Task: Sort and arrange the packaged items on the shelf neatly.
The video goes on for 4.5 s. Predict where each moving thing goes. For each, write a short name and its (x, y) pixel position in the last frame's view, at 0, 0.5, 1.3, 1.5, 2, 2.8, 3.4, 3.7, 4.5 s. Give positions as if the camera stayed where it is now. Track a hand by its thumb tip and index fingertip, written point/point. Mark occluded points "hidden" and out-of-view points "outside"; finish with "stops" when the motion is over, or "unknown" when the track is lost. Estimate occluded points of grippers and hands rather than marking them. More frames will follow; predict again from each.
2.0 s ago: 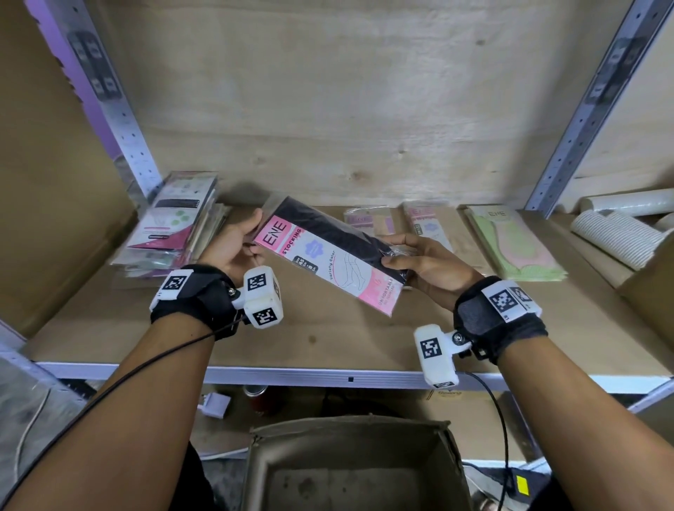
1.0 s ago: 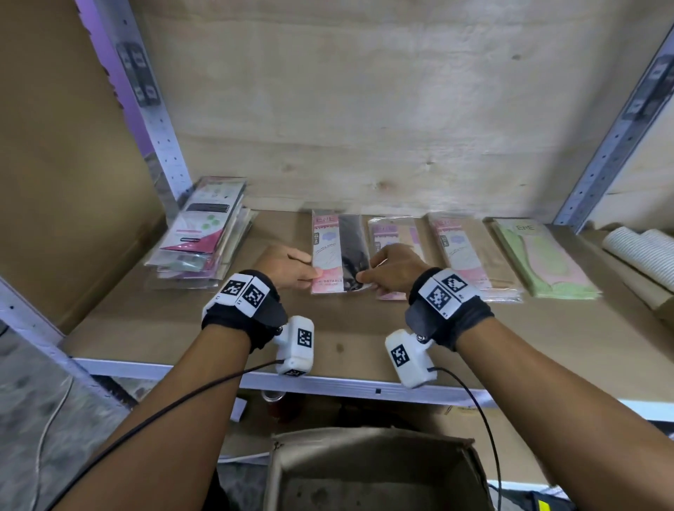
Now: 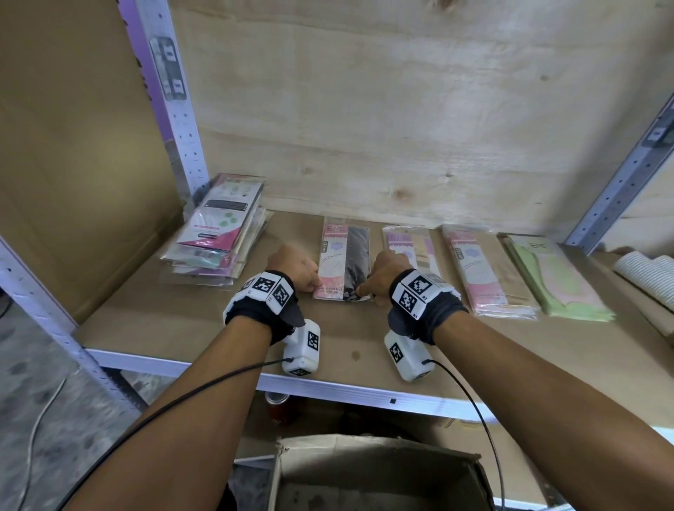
black stockings packet with pink label: (343, 260) (336, 277) stops
black stockings packet with pink label: (221, 212) (227, 205) (233, 224) (257, 221) (322, 209) (371, 269) (379, 294) (375, 293) (377, 250)
left hand: (320, 288)/(316, 278) (223, 223)/(219, 214) (214, 268)/(219, 237) (234, 253)/(236, 225) (303, 197)/(304, 199) (308, 220)/(313, 219) (309, 237)/(309, 263) (311, 227)/(311, 259) (300, 232)/(322, 259)
right hand: (355, 294)/(373, 282) (316, 248)/(312, 249) (271, 254)/(270, 241) (296, 238)/(291, 231) (391, 180)/(366, 205) (417, 274)/(403, 264) (420, 291)/(410, 281) (419, 292)/(406, 280) (421, 268)/(412, 265)

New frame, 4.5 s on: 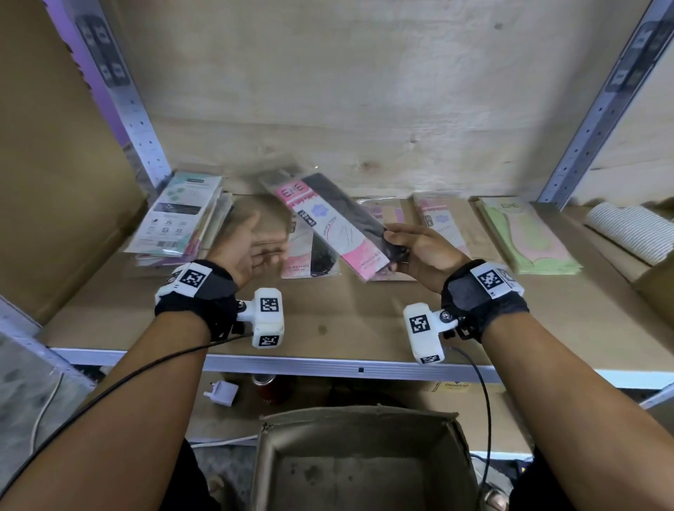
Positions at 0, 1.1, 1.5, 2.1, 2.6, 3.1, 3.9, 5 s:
black stockings packet with pink label: (332, 222) (307, 233) (307, 233) (291, 226) stops
fishnet stockings packet with blue label: (175, 214) (175, 214) (175, 214) (175, 214) (168, 210) (160, 217) (223, 204) (363, 242)
left hand: (260, 212)/(286, 238) (298, 258)/(292, 254) (297, 259)/(290, 254) (250, 220)/(245, 214) (162, 234)/(155, 231) (158, 248)/(164, 253) (223, 192)/(227, 198) (292, 201)/(296, 210)
right hand: (384, 238)/(375, 236) (336, 259)/(339, 253) (334, 260)/(339, 253) (331, 232)/(341, 223) (226, 230)/(221, 225) (202, 240)/(211, 227) (297, 231)/(296, 213) (418, 248)/(410, 231)

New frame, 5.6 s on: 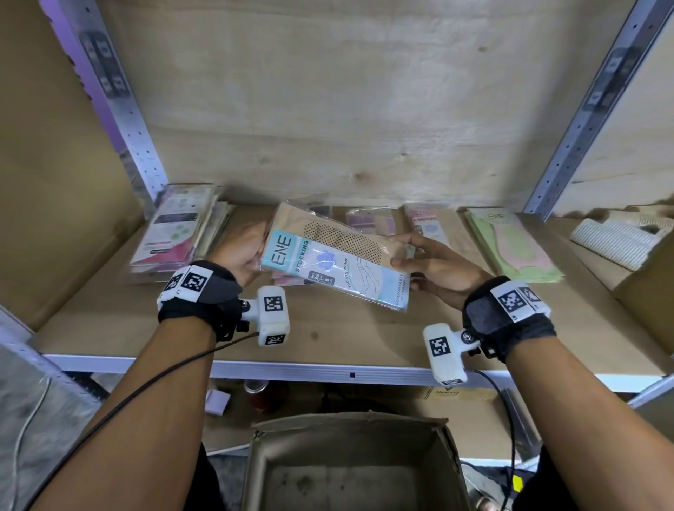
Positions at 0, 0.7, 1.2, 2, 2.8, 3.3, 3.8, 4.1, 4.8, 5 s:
fishnet stockings packet with blue label: (337, 257) (338, 259) (344, 241) (366, 223) (379, 244) (380, 244) (374, 258) stops
left hand: (278, 224)/(282, 238) (259, 192)/(265, 228) (255, 186)/(297, 216) (352, 255)/(338, 237) (359, 268)/(350, 256) (366, 270)/(352, 255) (355, 250)/(346, 248) (282, 218)/(282, 216) (160, 241)/(156, 248) (159, 246)/(155, 241)
right hand: (393, 265)/(384, 248) (394, 266)/(388, 249) (399, 256)/(395, 246) (390, 254)/(402, 245) (403, 271)/(410, 264) (403, 271)/(409, 265) (407, 259)/(410, 257) (366, 249)/(364, 251) (199, 250)/(192, 248) (197, 255)/(190, 254)

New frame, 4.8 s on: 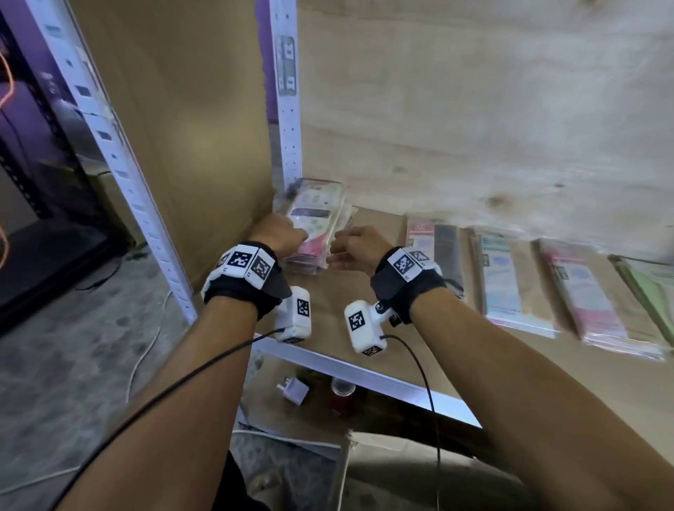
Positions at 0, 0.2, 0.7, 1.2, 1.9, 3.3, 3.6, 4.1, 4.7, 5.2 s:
beige stockings packet with pink label: (313, 219) (313, 219) (331, 232) (405, 202) (480, 234) (519, 269) (517, 276) (510, 271) (592, 251) (611, 263)
left hand: (302, 233)/(294, 238) (300, 238)/(294, 231) (303, 252)/(310, 227) (381, 205)/(386, 195) (464, 220)/(465, 221) (451, 218)/(456, 239) (458, 223)/(452, 250) (441, 212)/(443, 235) (573, 258)/(547, 266) (606, 310)/(587, 290)
right hand: (337, 249)/(332, 246) (333, 252)/(330, 251) (363, 245)/(363, 246) (479, 200)/(468, 208) (522, 276)/(528, 275) (606, 277)/(609, 282) (603, 280)/(606, 285) (598, 277)/(599, 279) (641, 280)/(669, 282) (650, 296)/(670, 296)

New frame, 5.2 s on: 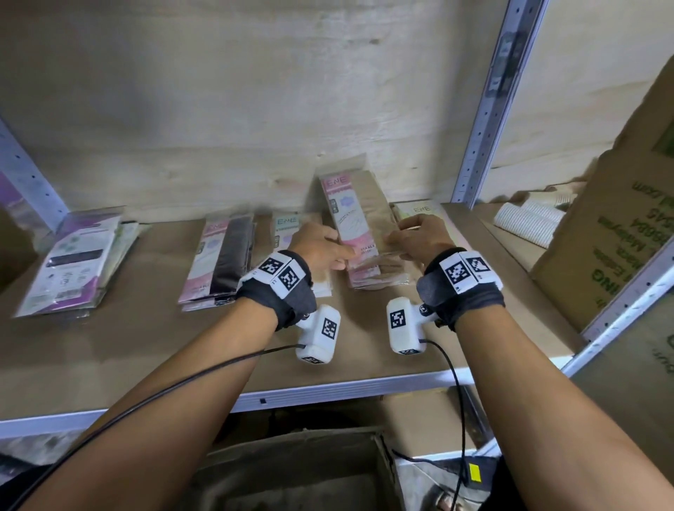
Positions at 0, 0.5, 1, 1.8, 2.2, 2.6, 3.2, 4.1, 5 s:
beige stockings packet with pink label: (361, 214) (370, 235) (372, 237) (348, 228) stops
beige stockings packet with purple label: (72, 263) (72, 263) (72, 263) (72, 263) (91, 258) (91, 258) (112, 245) (236, 255) (275, 279)
left hand: (358, 258)/(349, 244) (362, 267)/(348, 255) (362, 264)/(354, 260) (162, 228)/(168, 222) (29, 262)/(41, 264) (56, 291)/(59, 296) (39, 224)/(80, 263) (217, 243)/(222, 242) (176, 234)/(177, 255)
right hand: (382, 235)/(395, 231) (394, 259)/(407, 252) (392, 261)/(408, 253) (277, 264)/(274, 261) (161, 265)/(157, 266) (95, 281)/(98, 274) (123, 256)/(118, 252) (282, 249)/(285, 240) (318, 267)/(315, 259)

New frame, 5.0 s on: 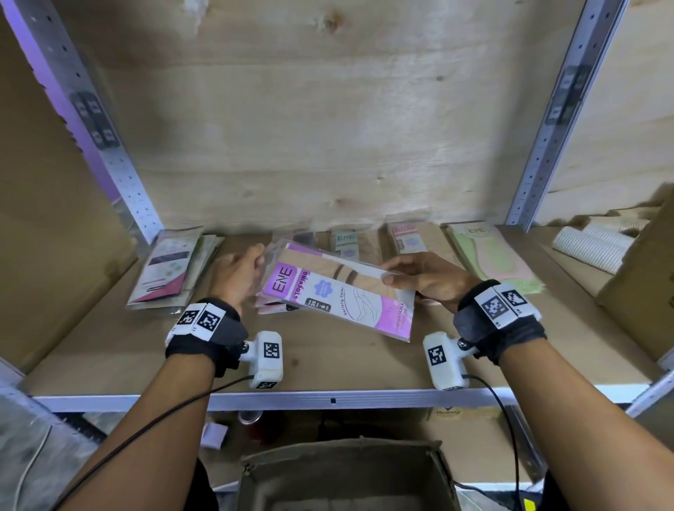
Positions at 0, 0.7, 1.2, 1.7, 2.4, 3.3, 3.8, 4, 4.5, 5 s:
beige stockings packet with purple label: (339, 290) (332, 286) (336, 285) (335, 286) (349, 250) (356, 262) (343, 268) stops
white and pink stockings packet: (166, 266) (166, 266) (166, 266) (166, 266) (166, 266) (166, 266) (166, 266) (166, 266) (173, 263) (196, 279)
left hand: (261, 245)/(262, 263) (254, 235)/(263, 256) (260, 234)/(267, 270) (248, 233)/(258, 260) (332, 271)/(329, 262) (334, 281)/(331, 278) (297, 256)/(292, 259) (215, 246)/(220, 254) (135, 289)/(131, 297) (145, 314)/(160, 279)
right hand: (385, 280)/(380, 273) (379, 276)/(375, 270) (385, 276)/(380, 269) (382, 276)/(379, 271) (370, 261)/(382, 250) (377, 285)/(388, 243) (350, 258)/(362, 247) (286, 254)/(286, 250) (179, 279)/(179, 276) (205, 281)/(206, 262)

